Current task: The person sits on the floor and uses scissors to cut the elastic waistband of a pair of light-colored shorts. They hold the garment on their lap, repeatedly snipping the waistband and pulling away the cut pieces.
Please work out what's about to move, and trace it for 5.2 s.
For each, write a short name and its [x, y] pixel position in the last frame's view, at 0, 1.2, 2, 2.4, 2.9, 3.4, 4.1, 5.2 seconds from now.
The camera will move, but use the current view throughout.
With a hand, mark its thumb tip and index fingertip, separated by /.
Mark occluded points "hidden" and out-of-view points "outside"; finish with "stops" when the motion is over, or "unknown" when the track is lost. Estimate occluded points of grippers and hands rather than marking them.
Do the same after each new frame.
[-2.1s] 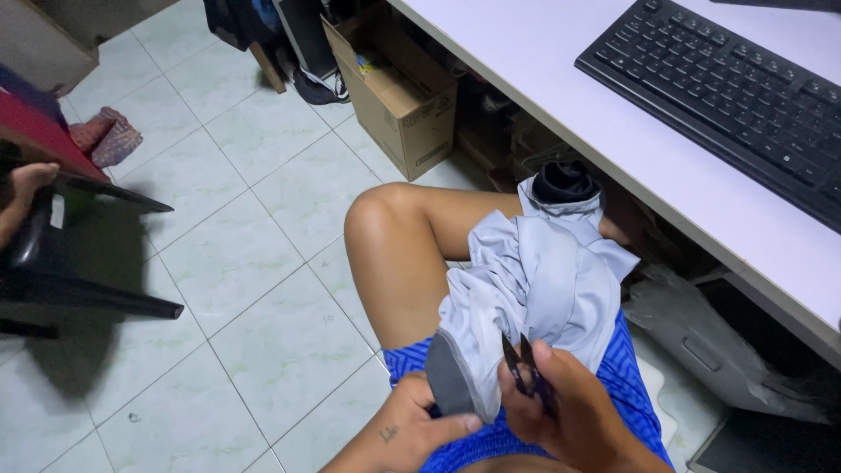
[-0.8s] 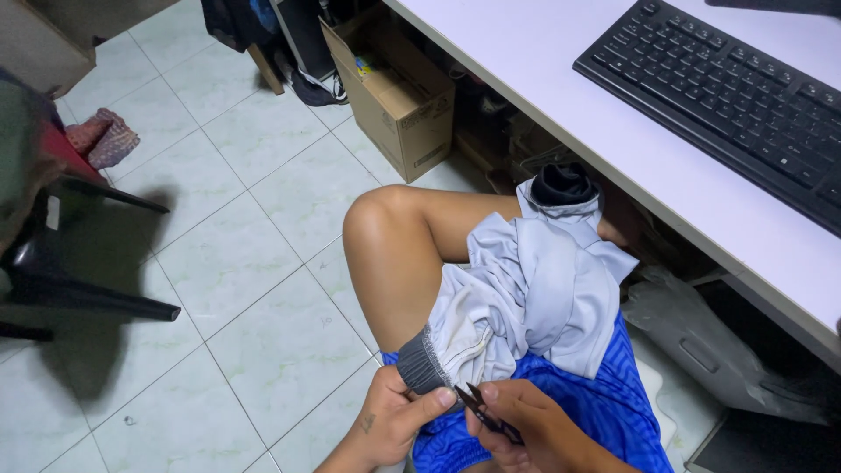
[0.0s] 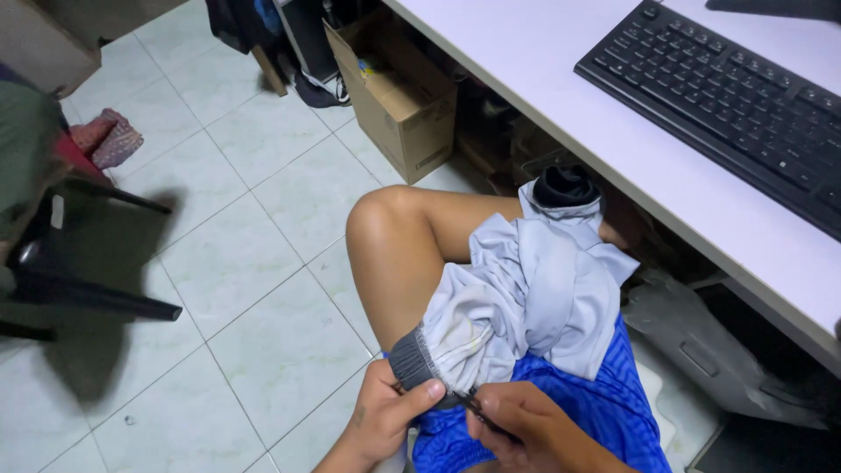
left hand: [441, 384]/[449, 381] [446, 389]/[437, 402] [459, 400]/[455, 407] [446, 395]/[437, 402] [450, 392]/[439, 408] [451, 388]/[440, 397] [453, 391]/[452, 392] [445, 385]/[453, 397]

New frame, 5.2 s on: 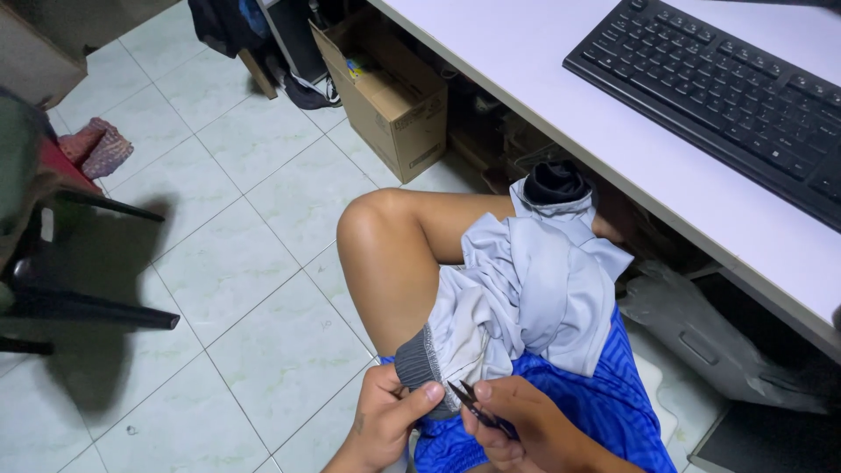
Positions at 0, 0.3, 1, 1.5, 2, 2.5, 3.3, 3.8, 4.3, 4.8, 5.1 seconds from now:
small dark thread-snip scissors: [481, 411] [479, 412] [481, 409] [509, 398] [484, 410] [486, 409] [490, 410] [489, 415] [489, 419] [485, 420] [482, 423]
left hand: [442, 385]/[450, 397] [440, 384]/[442, 396] [448, 386]/[447, 400] [453, 390]/[461, 379] [448, 383]/[453, 391] [442, 383]/[445, 394] [455, 391]/[457, 396] [453, 392]/[454, 405] [461, 399]/[471, 430] [445, 395]/[465, 415] [445, 398]/[465, 420]
right hand: [474, 387]/[469, 431] [470, 390]/[467, 432] [474, 382]/[468, 427] [502, 376]/[516, 426] [481, 389]/[470, 426] [482, 387]/[470, 424] [487, 385]/[472, 430] [488, 390]/[471, 435] [489, 391]/[471, 442] [483, 394]/[469, 443] [480, 397]/[467, 446]

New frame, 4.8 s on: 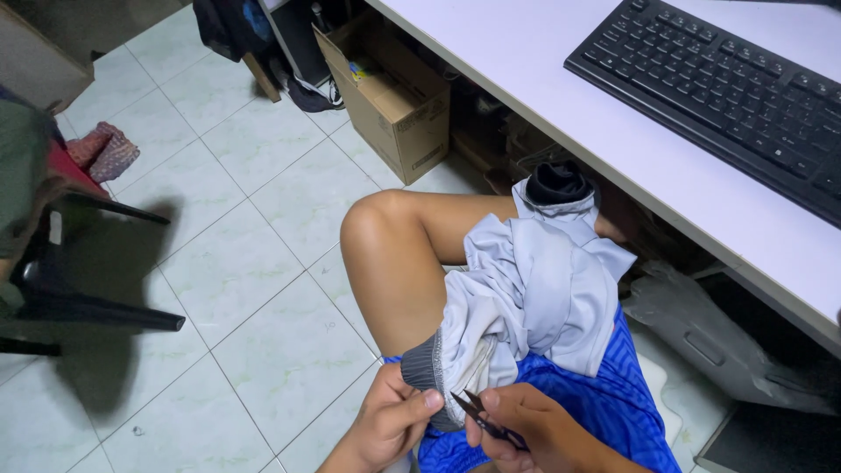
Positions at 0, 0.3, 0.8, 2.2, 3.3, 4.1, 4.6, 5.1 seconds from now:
light grey shorts with dark elastic band: [522, 290] [522, 290] [521, 290] [520, 288] [519, 288] [520, 290] [538, 284] [538, 289]
small dark thread-snip scissors: [486, 422] [484, 424] [486, 426] [484, 418] [477, 420] [619, 351] [511, 361] [511, 353]
left hand: [446, 396]/[466, 417] [446, 399]/[466, 422] [451, 400]/[457, 417] [449, 392]/[459, 409] [446, 390]/[439, 401] [475, 431]/[474, 422] [463, 399]/[462, 345] [456, 360]/[444, 322]
right hand: [484, 395]/[471, 444] [481, 399]/[469, 447] [484, 399]/[470, 448] [480, 394]/[468, 438] [469, 401]/[467, 439] [637, 325]/[606, 379] [474, 376]/[491, 375] [479, 372]/[490, 376]

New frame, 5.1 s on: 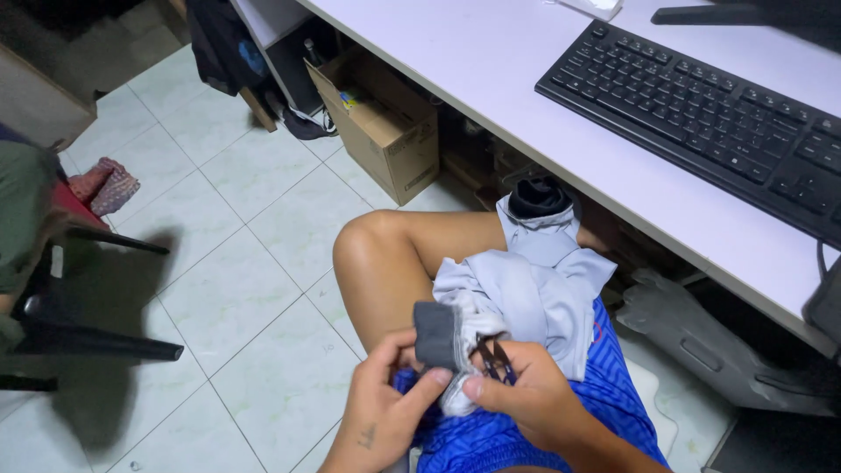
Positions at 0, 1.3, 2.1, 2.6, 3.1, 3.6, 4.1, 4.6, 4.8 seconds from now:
light grey shorts with dark elastic band: [519, 300] [513, 301] [511, 300] [511, 302] [508, 303] [510, 299] [506, 310] stops
small dark thread-snip scissors: [497, 363] [495, 385] [492, 395] [492, 382] [500, 371] [515, 353] [495, 390] [486, 365] [496, 360]
left hand: [444, 372]/[432, 336] [459, 411]/[459, 420] [442, 405]/[442, 417] [457, 410]/[452, 424] [461, 401]/[462, 393] [481, 430]/[485, 423] [406, 364]/[440, 357] [441, 382]/[446, 398] [437, 380]/[430, 407]
right hand: [466, 382]/[478, 386] [473, 410]/[498, 409] [461, 433]/[462, 395] [478, 418]/[482, 411] [482, 400]/[489, 399] [499, 382]/[499, 375] [462, 405]/[469, 386] [473, 383]/[463, 365] [477, 375]/[474, 355]

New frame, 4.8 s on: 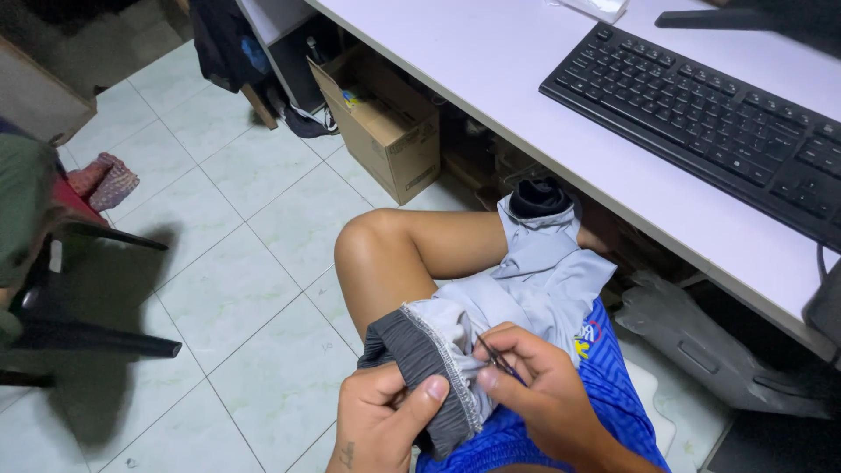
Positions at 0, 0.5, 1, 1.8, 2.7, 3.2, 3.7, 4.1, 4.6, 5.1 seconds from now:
light grey shorts with dark elastic band: [506, 311] [498, 311] [499, 310] [500, 310] [523, 301] [507, 294] [515, 289] [516, 291] stops
small dark thread-snip scissors: [501, 361] [514, 404] [509, 403] [511, 399] [561, 359] [552, 351] [565, 345] [564, 337] [532, 357] [480, 366]
left hand: [443, 380]/[436, 407] [458, 395]/[460, 378] [459, 393]/[463, 383] [454, 388]/[447, 407] [501, 358]/[499, 359] [481, 347]/[484, 352] [496, 421]/[526, 345] [480, 364]/[485, 304] [451, 358]/[461, 321] [452, 317]/[447, 315]
right hand: [482, 376]/[479, 356] [507, 407]/[483, 412] [497, 410]/[484, 411] [495, 407]/[483, 411] [551, 367]/[542, 366] [542, 363]/[533, 360] [519, 367]/[545, 335] [534, 337]/[543, 340] [487, 374]/[510, 359] [480, 376]/[483, 349]

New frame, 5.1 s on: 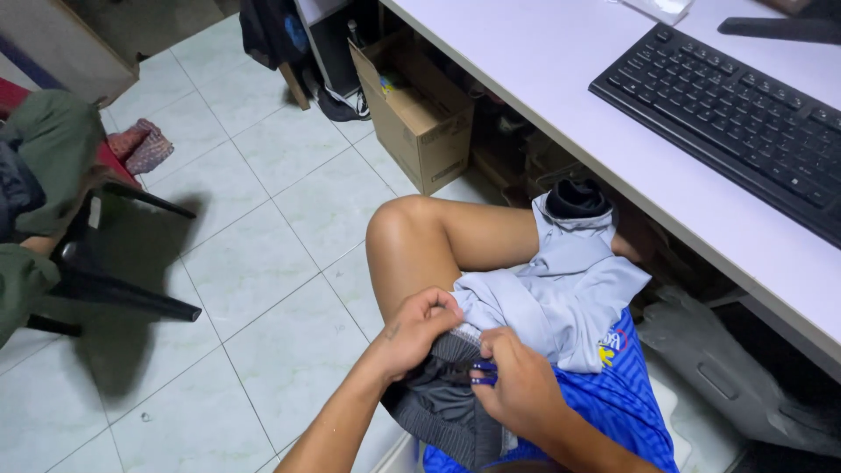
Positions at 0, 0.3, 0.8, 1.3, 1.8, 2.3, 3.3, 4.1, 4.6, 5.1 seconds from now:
light grey shorts with dark elastic band: [532, 305] [525, 301] [525, 307] [525, 306] [526, 306] [525, 306] [525, 304] [662, 349] [590, 313] [565, 310]
small dark thread-snip scissors: [484, 373] [538, 344] [555, 359] [556, 391] [555, 408] [554, 412] [551, 415] [684, 441] [593, 415] [619, 421]
left hand: [460, 321]/[455, 318] [467, 378]/[480, 355] [489, 388]/[480, 407] [490, 392]/[475, 397] [493, 395]/[473, 404] [495, 399]/[463, 410] [495, 398]/[465, 413] [623, 411]/[578, 417] [545, 394]/[506, 403] [533, 398]/[489, 403]
right hand: [483, 383]/[489, 357] [517, 366]/[516, 358] [530, 390]/[520, 365] [555, 404]/[533, 384] [538, 417]/[519, 414] [537, 422]/[532, 432] [529, 424]/[545, 447] [667, 439]/[647, 423] [583, 422]/[558, 408] [604, 425]/[584, 415]

